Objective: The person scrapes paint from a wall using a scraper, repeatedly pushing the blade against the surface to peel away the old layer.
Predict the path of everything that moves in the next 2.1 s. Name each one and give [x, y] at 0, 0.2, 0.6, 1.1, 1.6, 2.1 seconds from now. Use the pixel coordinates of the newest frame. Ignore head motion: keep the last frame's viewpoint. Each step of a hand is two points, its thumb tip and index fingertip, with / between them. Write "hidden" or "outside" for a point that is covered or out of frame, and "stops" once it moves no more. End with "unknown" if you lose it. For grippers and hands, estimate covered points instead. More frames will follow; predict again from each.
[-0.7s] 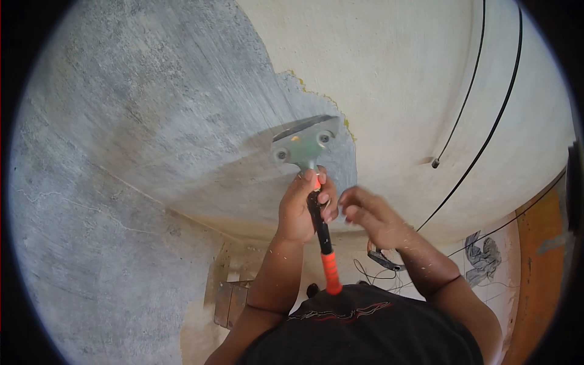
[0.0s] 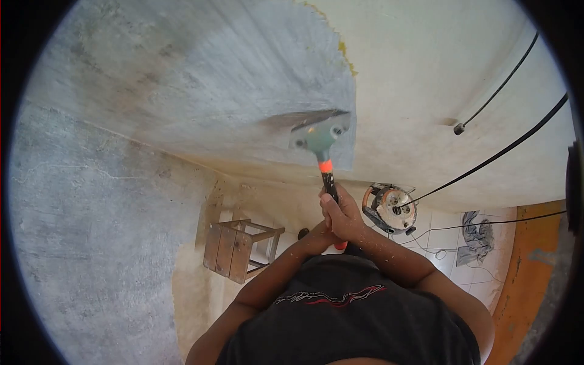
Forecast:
paint scraper with green head and orange-black handle: [327, 171] [331, 155] [312, 140] [336, 146] [315, 140] [315, 133]
left hand: [344, 235]/[348, 221] [346, 231]/[347, 228] [300, 206]/[308, 219] [312, 207]/[319, 227] [302, 205]/[315, 225] [304, 208]/[317, 225]
right hand: [323, 199]/[323, 200] [324, 161]/[317, 159] [311, 102]/[293, 120] [340, 112]/[321, 129] [316, 103]/[296, 130] [320, 92]/[294, 125]

